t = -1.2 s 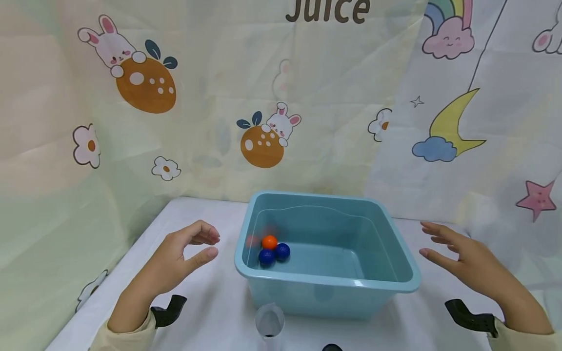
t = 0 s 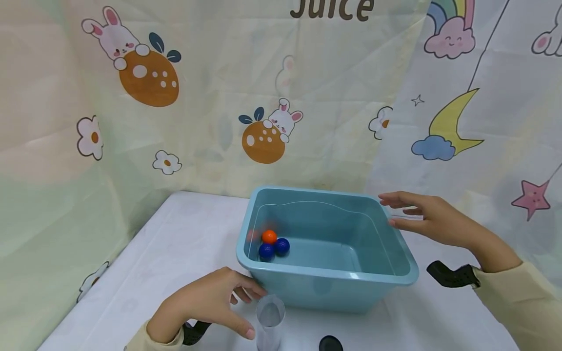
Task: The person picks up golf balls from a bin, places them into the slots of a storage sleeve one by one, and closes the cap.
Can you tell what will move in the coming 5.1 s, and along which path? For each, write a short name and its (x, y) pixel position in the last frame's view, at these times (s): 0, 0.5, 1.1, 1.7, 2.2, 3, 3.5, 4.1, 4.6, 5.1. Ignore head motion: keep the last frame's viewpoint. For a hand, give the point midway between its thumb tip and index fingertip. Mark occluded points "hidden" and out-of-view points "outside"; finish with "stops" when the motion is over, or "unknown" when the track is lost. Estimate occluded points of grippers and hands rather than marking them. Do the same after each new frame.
clear plastic storage sleeve: (270, 324) (269, 324) (262, 321) (233, 305) (215, 266) (220, 220) (228, 222) (235, 222) stops
left hand: (260, 316) (267, 327) (261, 327) (229, 316) (215, 272) (224, 221) (229, 217) (237, 218) stops
right hand: (387, 212) (367, 208) (350, 211) (338, 211) (325, 209) (306, 222) (291, 234) (283, 245) (283, 246) (287, 241)

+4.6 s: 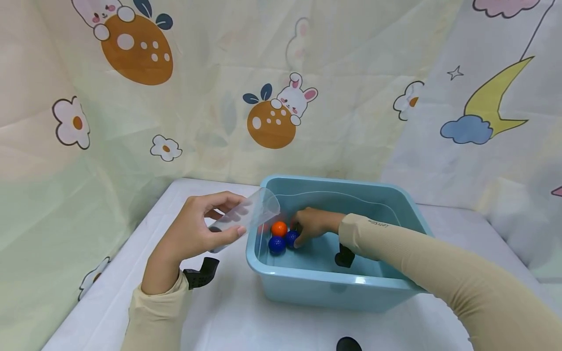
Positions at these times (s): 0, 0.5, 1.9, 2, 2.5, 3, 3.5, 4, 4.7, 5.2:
blue golf ball: (292, 239) (296, 233) (301, 202) (300, 201) (282, 206) (280, 206) (223, 236) stops
right hand: (295, 241) (299, 236) (304, 204) (302, 202) (284, 210) (282, 210) (286, 210) (292, 212) (284, 230) (278, 237)

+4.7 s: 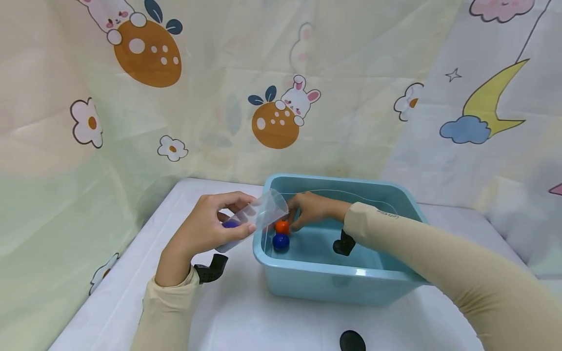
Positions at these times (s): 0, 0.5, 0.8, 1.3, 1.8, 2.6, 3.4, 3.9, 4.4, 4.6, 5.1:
blue golf ball: (280, 242) (280, 242) (278, 244) (276, 251) (285, 247) (300, 230) (308, 210) (309, 207) (307, 203) (305, 203) (297, 207)
right hand: (288, 227) (282, 234) (277, 240) (274, 252) (284, 250) (299, 235) (308, 215) (310, 210) (308, 206) (306, 206) (297, 210)

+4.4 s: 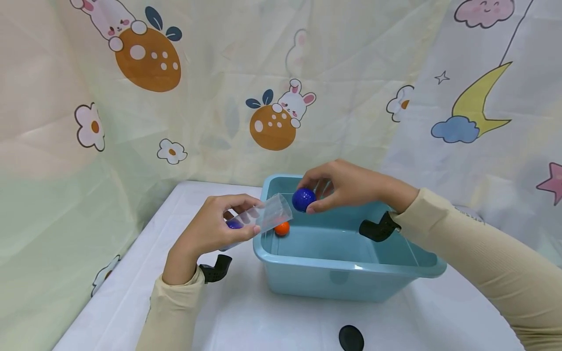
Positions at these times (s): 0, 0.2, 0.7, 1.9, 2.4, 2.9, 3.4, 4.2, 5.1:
blue golf ball: (304, 200) (302, 199) (294, 203) (253, 221) (253, 220) (249, 219) stops
right hand: (305, 204) (303, 204) (294, 208) (298, 198) (296, 210) (290, 220) (288, 225) (277, 229) (284, 225)

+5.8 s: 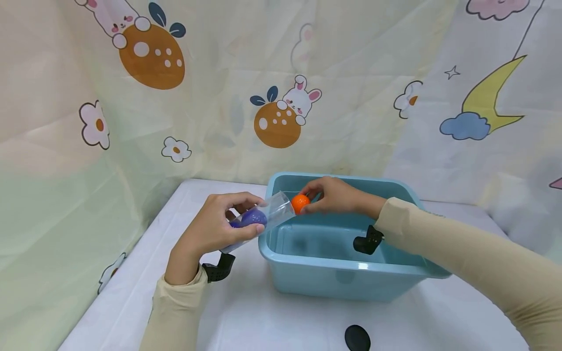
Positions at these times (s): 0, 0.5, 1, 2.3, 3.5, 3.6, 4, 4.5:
clear plastic storage sleeve: (258, 221) (260, 221) (259, 221) (261, 224) (269, 263) (276, 272) (304, 302) (318, 321)
blue golf ball: (254, 220) (255, 221) (255, 221) (258, 223) (269, 266) (275, 275) hidden hidden
orange golf ball: (300, 204) (304, 197) (305, 194) (280, 213) (272, 249) (279, 260) (314, 299) (326, 319)
left hand: (265, 218) (267, 218) (268, 219) (270, 221) (268, 261) (273, 271) (302, 306) (316, 326)
right hand: (302, 207) (305, 200) (306, 197) (298, 209) (360, 239) (369, 244) (410, 270) (418, 298)

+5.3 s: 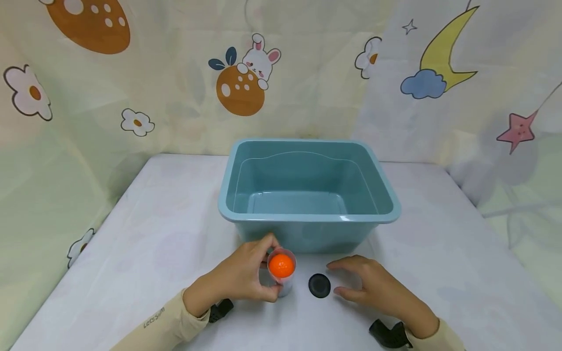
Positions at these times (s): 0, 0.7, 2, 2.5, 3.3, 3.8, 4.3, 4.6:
orange golf ball: (282, 265) (283, 266) (283, 265) (285, 265) (283, 266) (281, 271) (283, 271) (281, 278)
black round cap: (319, 286) (319, 284) (308, 257) (304, 250) (286, 259) (282, 263) stops
right hand: (333, 282) (323, 288) (311, 260) (306, 256) (285, 269) (282, 276) (281, 270) (296, 276)

